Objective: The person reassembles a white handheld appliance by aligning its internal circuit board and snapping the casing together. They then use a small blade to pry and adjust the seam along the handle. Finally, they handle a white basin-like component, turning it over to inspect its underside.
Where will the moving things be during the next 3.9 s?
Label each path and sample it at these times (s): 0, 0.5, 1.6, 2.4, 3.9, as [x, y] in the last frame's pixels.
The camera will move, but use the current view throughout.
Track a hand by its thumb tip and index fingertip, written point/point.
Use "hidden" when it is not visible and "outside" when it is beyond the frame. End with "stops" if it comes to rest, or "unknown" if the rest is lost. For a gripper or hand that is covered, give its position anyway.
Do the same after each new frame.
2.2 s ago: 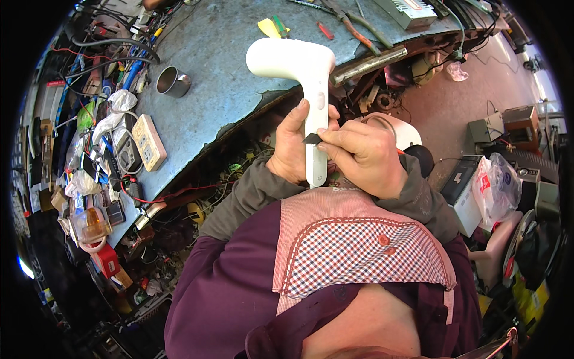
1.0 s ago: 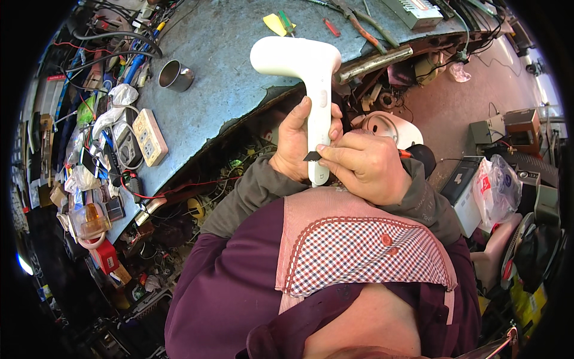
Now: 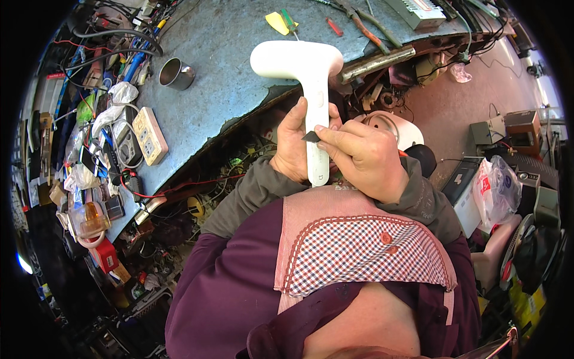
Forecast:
white handheld steamer head: [314, 83] [311, 85] [312, 84] [309, 82] [297, 67]
orange and black utility knife: [345, 144] [346, 156] [351, 156] [339, 146] [362, 119]
left hand: [296, 96]/[334, 110] [293, 95]/[331, 113] [293, 95]/[330, 112] [290, 91]/[328, 103] [267, 89]/[306, 112]
right hand: [325, 147]/[320, 128] [328, 161]/[314, 149] [331, 164]/[313, 148] [334, 153]/[325, 132] [362, 117]/[356, 113]

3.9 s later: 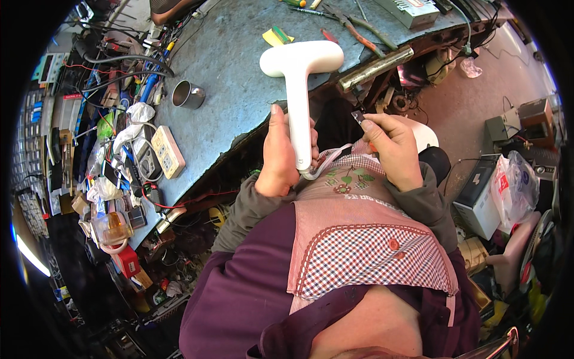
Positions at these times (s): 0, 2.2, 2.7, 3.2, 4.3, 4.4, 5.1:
white handheld steamer head: [297, 81] [263, 31] [259, 31] [258, 34] [283, 18] [284, 16] hidden
orange and black utility knife: [366, 126] [386, 150] [370, 41] [367, 18] [367, 18] [367, 18] hidden
left hand: [270, 105]/[310, 123] [265, 43]/[283, 48] [283, 46]/[289, 47] [268, 45]/[272, 44] [304, 35]/[294, 35] [293, 33]/[280, 33] [281, 30]/[268, 18]
right hand: [363, 124]/[358, 121] [381, 160]/[379, 128] [373, 62]/[369, 26] [427, 118]/[428, 108] [443, 183]/[443, 179] [441, 182]/[440, 178] [421, 156]/[429, 155]

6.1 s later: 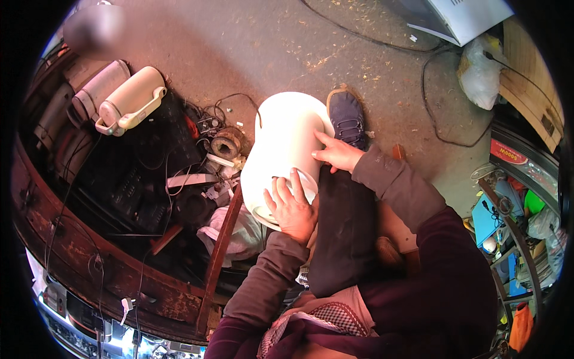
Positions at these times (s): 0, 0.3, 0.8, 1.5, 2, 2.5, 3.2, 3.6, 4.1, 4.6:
white steamer base unit: [287, 154] [277, 149] [252, 135] [246, 139] stops
translucent white water tank: [307, 148] [307, 148] [278, 142] [316, 125] [397, 82] [372, 94] [298, 84] [277, 71] [281, 71] [213, 24]
left hand: [316, 192]/[290, 169] [304, 186]/[269, 165] [259, 149]/[209, 142] [276, 232]/[276, 229] [253, 257]/[255, 254] [276, 216]/[277, 208] [251, 129]/[267, 99] [252, 125]/[233, 91] [274, 140]/[215, 91] [91, 203]/[78, 83]
right hand: [312, 155]/[317, 132] [297, 157]/[299, 131] [280, 156]/[277, 149] [315, 138]/[317, 120] [403, 88]/[400, 74] [377, 101]/[376, 95] [368, 67]/[325, 68] [364, 79]/[319, 71] [348, 92]/[333, 47] [346, 129]/[323, 8]

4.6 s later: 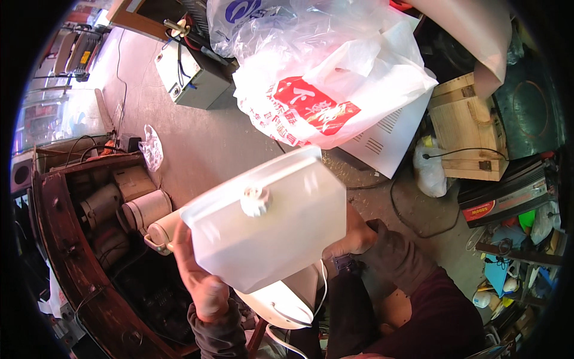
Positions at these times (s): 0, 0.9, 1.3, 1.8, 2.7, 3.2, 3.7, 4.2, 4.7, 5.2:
white steamer base unit: [285, 298] [275, 274] [273, 276] [266, 276] [257, 274] [263, 274] [263, 277] [263, 272] [263, 276] [267, 274]
translucent white water tank: [266, 220] [363, 109] [364, 117] stops
left hand: [220, 277]/[186, 219] [292, 296]/[259, 286] [305, 290]/[260, 293] [261, 305]/[239, 290] [251, 303]/[234, 283] [255, 307]/[238, 293] [257, 311]/[238, 302] [287, 278]/[280, 278] [249, 288]/[214, 292] [246, 288]/[215, 291]
right hand: [321, 257]/[307, 203] [360, 81]/[351, 74] [364, 140]/[376, 122] [308, 259]/[308, 252] [304, 263]/[302, 257] [310, 272]/[307, 261] [309, 285]/[306, 271] [304, 290]/[301, 274] [310, 286]/[308, 273] [309, 285]/[307, 271]

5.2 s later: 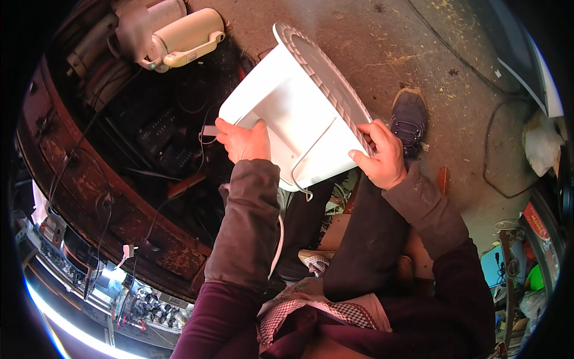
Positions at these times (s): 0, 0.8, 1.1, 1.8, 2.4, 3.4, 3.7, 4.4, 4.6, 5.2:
white steamer base unit: [299, 112] [305, 110] [310, 105] [292, 96] [303, 117] [314, 97] [314, 101] [303, 107] [306, 104] [300, 108]
left hand: [262, 121]/[218, 120] [256, 124]/[216, 122] [269, 118]/[247, 109] [337, 115]/[309, 104] [273, 174]/[264, 136] [255, 143]/[264, 112] [255, 144]/[265, 119] [240, 148]/[249, 121] [246, 143]/[254, 118] [254, 140]/[259, 118]
right hand: [353, 152]/[359, 130] [347, 155]/[352, 132] [353, 152]/[359, 129] [348, 170]/[350, 131] [356, 123]/[380, 93] [379, 126]/[394, 117] [377, 131]/[390, 120] [342, 165]/[352, 141] [350, 156]/[362, 137] [359, 147]/[368, 126]

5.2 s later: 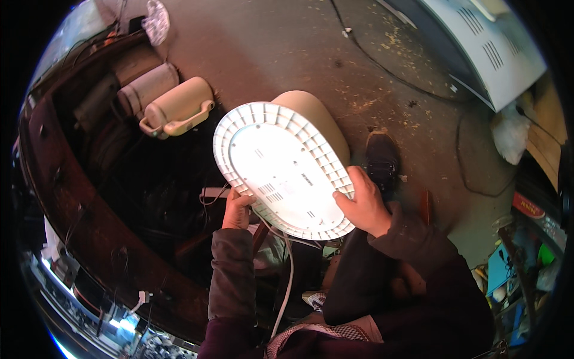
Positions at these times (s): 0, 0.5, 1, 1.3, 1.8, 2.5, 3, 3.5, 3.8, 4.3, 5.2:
left hand: [251, 199]/[253, 179] [181, 301]/[170, 292] [168, 323]/[168, 327] [167, 324]/[163, 328] [167, 311]/[156, 311] [238, 350]/[221, 352] [351, 318]/[348, 316] [332, 331]/[328, 324] [290, 358]/[287, 355] outside [326, 357]/[331, 358]
right hand: [338, 193]/[343, 175] [388, 195]/[389, 181] [390, 217]/[391, 206] [388, 247]/[384, 236] [352, 310]/[345, 301] [334, 275]/[339, 271] [323, 266]/[323, 260] [354, 282]/[346, 277] [358, 281]/[349, 277] [353, 281]/[343, 271] [355, 272]/[345, 263]

